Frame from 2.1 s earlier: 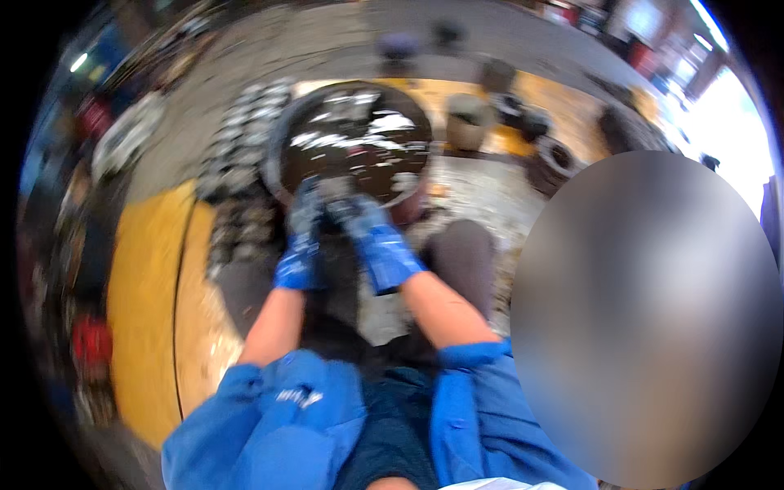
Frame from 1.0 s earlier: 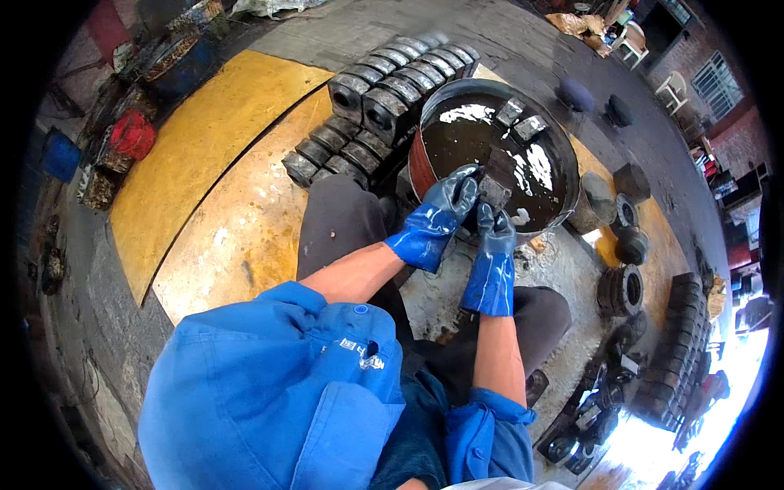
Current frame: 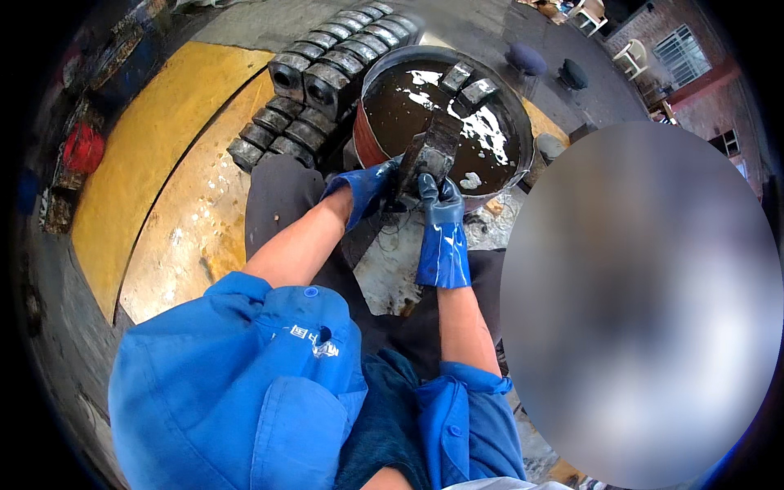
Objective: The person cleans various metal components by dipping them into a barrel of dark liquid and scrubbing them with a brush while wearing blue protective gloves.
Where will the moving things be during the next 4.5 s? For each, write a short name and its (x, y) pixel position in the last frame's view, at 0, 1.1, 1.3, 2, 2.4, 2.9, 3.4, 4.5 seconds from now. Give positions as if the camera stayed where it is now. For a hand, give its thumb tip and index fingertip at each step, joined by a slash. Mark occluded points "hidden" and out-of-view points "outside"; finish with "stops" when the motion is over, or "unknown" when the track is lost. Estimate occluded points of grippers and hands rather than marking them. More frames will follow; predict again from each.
metal bearing block: (430, 159) (431, 165) (433, 161) (432, 162) (433, 161) (432, 161) (434, 163) (394, 139)
left hand: (404, 161)/(413, 174) (403, 171)/(416, 177) (404, 170)/(418, 176) (407, 170)/(419, 176) (406, 171)/(419, 176) (405, 173)/(418, 177) (407, 174)/(421, 178) (347, 168)/(358, 173)
right hand: (422, 178)/(422, 174) (436, 190)/(436, 182) (434, 189)/(433, 182) (431, 190)/(430, 183) (430, 190)/(430, 185) (431, 194)/(430, 189) (432, 196)/(430, 192) (390, 157)/(392, 157)

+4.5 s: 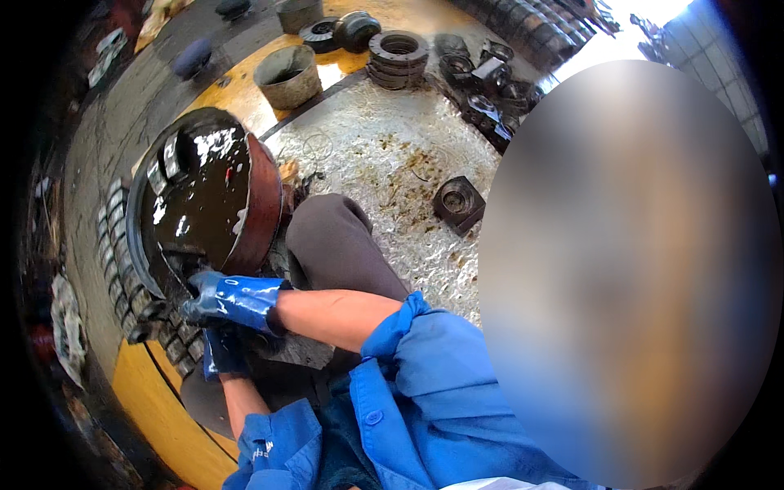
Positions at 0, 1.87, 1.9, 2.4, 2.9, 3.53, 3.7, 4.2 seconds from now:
brush with red-tipped handle: (228, 175) (228, 175) (228, 175) (228, 175) (228, 175) (249, 195) (234, 212) (202, 237)
left hand: (207, 321)/(216, 308) (156, 242)/(160, 226) (157, 244)/(160, 228) (147, 257)/(153, 240) (123, 252)/(133, 234) (126, 243)/(139, 229) (136, 226)/(149, 216) (184, 228)/(198, 229)
right hand: (186, 307)/(192, 296) (208, 205)/(215, 159) (209, 205)/(216, 160) (245, 169)/(241, 137) (232, 195)/(224, 170) (254, 191)/(259, 185) (244, 205)/(246, 196) (210, 238)/(212, 224)

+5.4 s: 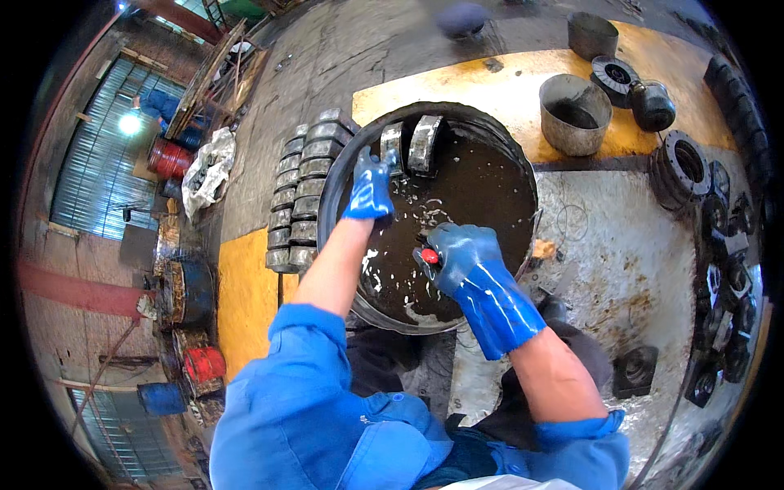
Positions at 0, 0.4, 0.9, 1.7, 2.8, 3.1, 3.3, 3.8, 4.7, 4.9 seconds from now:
metal bearing block: (393, 148) (401, 147) (405, 179) (424, 235) (427, 228) (414, 220) (417, 220) (420, 216) (411, 216) (404, 219)
brush with red-tipped handle: (428, 251) (431, 253) (433, 239) (467, 202) (467, 228) (455, 230) (447, 231) (423, 239) (433, 228) (440, 226)
left hand: (392, 155)/(370, 144) (397, 139)/(397, 145) (392, 172)/(401, 179) (413, 234)/(419, 225) (429, 253)/(408, 225) (407, 232)/(394, 213) (404, 222)/(397, 210) (410, 225)/(400, 210) (401, 221)/(397, 210) (393, 220)/(396, 212)
right hand: (434, 259)/(436, 248) (435, 258)/(441, 249) (431, 243)/(443, 241) (471, 176)/(477, 188) (475, 206)/(474, 219) (463, 213)/(457, 221) (458, 214)/(450, 220) (418, 246)/(421, 237) (419, 230)/(427, 228) (449, 221)/(447, 220)

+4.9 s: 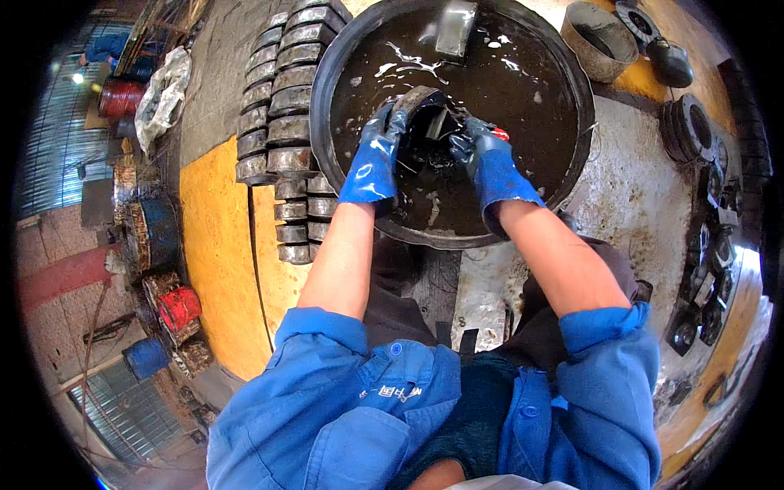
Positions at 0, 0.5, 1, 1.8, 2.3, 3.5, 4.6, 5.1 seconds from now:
metal bearing block: (419, 113) (412, 113) (412, 113) (424, 115) (418, 114) (424, 115) (454, 131) (447, 134)
brush with red-tipped handle: (456, 125) (446, 125) (438, 130) (490, 127) (476, 106) (446, 148) (483, 145) (489, 134)
left hand: (407, 113)/(405, 105) (392, 115)/(401, 109) (389, 114)/(404, 109) (403, 113)/(408, 108) (397, 111)/(409, 109) (406, 113)/(407, 111) (426, 122)/(419, 112) (399, 119)/(409, 115)
right hand: (466, 120)/(462, 119) (447, 119)/(445, 117) (430, 136)/(428, 125) (493, 140)/(494, 132) (472, 104)/(473, 96) (448, 149)/(433, 135) (469, 145)/(471, 137) (467, 143)/(465, 143)

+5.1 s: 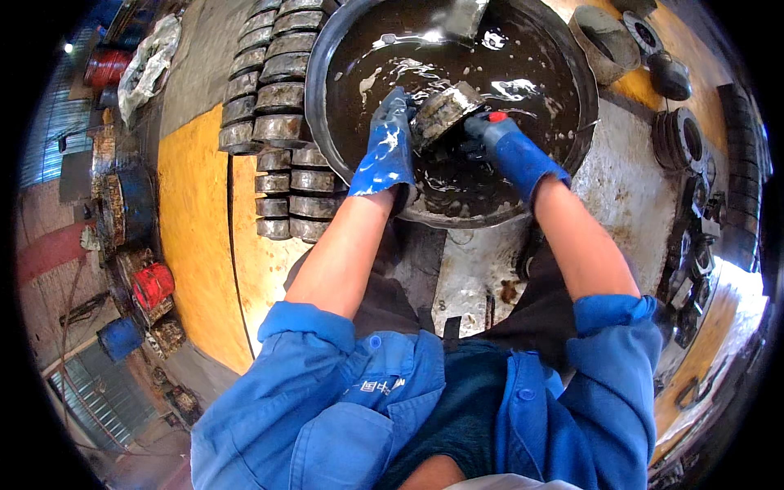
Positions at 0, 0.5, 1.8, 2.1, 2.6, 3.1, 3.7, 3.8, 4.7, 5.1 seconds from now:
metal bearing block: (446, 114) (446, 114) (458, 107) (458, 108) (457, 106) (457, 104) (458, 105) (460, 104) (436, 112) (449, 124)
brush with red-tipped handle: (486, 119) (463, 152) (513, 115) (503, 122) (523, 105) (505, 109) (493, 131) (509, 111) (525, 87) (521, 86)
left hand: (398, 94)/(408, 92) (396, 93)/(411, 90) (443, 102)/(433, 97) (434, 103)/(418, 100) (437, 106)/(414, 98) (433, 107)/(411, 98) (437, 106)/(414, 97) (436, 105)/(416, 96) (471, 100)/(458, 89) (456, 98)/(453, 98)
right hand: (463, 125)/(461, 125) (460, 152)/(460, 139) (492, 114)/(487, 112) (518, 105)/(501, 106) (491, 98)/(481, 101) (480, 119)/(481, 109) (478, 129)/(477, 116) (484, 119)/(486, 115) (519, 76)/(530, 84) (522, 66)/(530, 82)

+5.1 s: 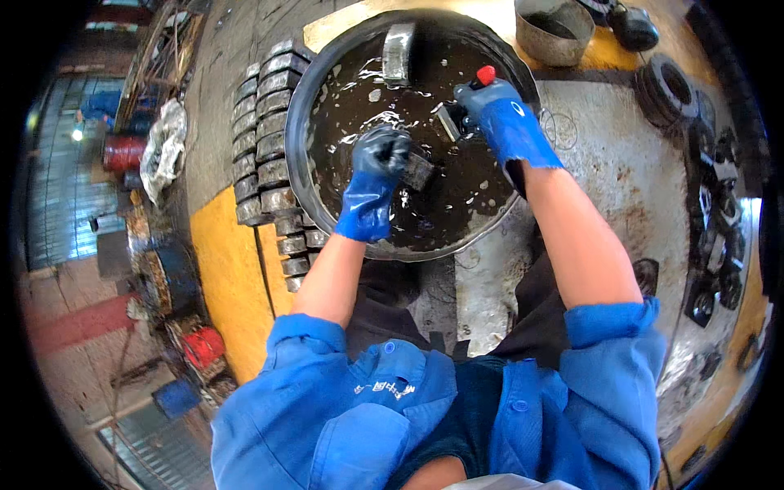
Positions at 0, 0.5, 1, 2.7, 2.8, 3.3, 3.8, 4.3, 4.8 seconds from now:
metal bearing block: (407, 165) (398, 164) (384, 184) (372, 179) (372, 178) (377, 176) (374, 175) stops
brush with red-tipped handle: (463, 107) (438, 126) (419, 138) (382, 157) (377, 166) (380, 142) (394, 190) (403, 161) (389, 171)
left hand: (405, 140)/(405, 141) (381, 145)/(399, 140) (363, 169)/(382, 161) (335, 165)/(350, 175) (336, 163)/(357, 170) (336, 160)/(345, 176) (336, 163)/(350, 173) (357, 156)/(341, 156) (348, 160)/(338, 160)
right hand: (454, 88)/(473, 99) (429, 109)/(442, 122) (414, 113)/(422, 133) (368, 164)/(369, 152) (366, 174)/(362, 161) (372, 144)/(368, 140) (387, 192)/(385, 188) (390, 165)/(395, 162) (397, 188)/(388, 182)

